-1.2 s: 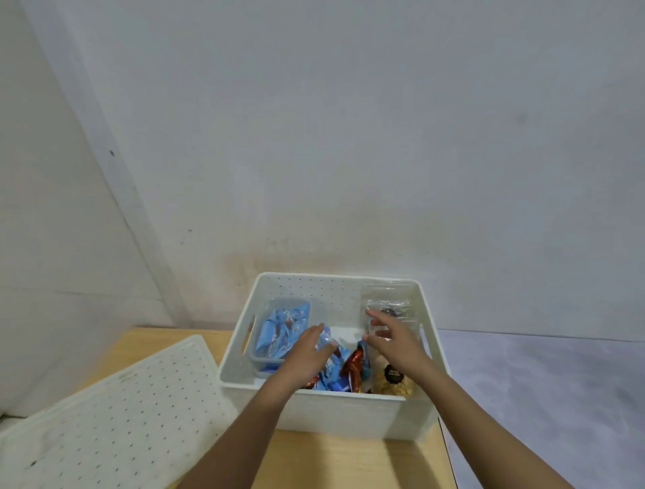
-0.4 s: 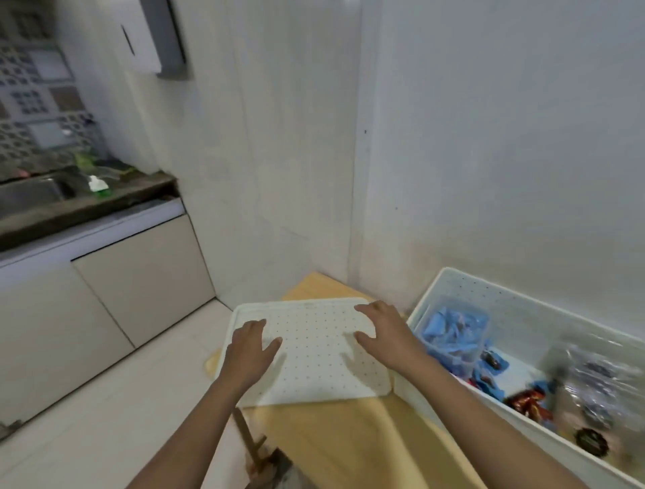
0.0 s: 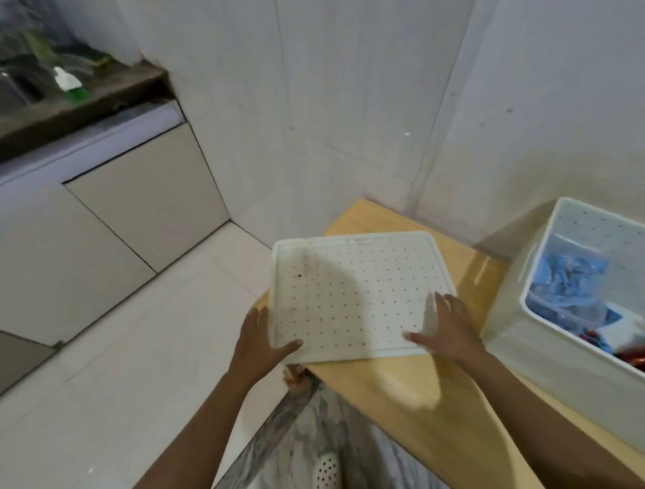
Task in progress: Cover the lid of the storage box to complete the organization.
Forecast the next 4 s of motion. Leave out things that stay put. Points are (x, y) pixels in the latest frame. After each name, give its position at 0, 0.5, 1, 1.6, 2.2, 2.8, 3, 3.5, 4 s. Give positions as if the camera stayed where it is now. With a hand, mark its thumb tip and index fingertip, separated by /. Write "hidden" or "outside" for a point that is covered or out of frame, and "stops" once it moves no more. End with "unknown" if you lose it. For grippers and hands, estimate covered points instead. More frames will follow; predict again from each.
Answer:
white perforated plastic lid: (361, 292) (357, 293) (319, 291) (380, 168) outside outside outside outside outside
left hand: (306, 339)/(267, 305) (307, 328)/(267, 288) (263, 325)/(227, 285) (289, 223)/(230, 159) (580, 333)/(533, 247) (612, 336)/(559, 262) (613, 329)/(560, 258) (608, 311)/(555, 239) outside/(580, 252)
right hand: (402, 333)/(439, 290) (400, 330)/(451, 294) (371, 318)/(418, 283) (456, 216)/(541, 163) outside outside outside outside outside

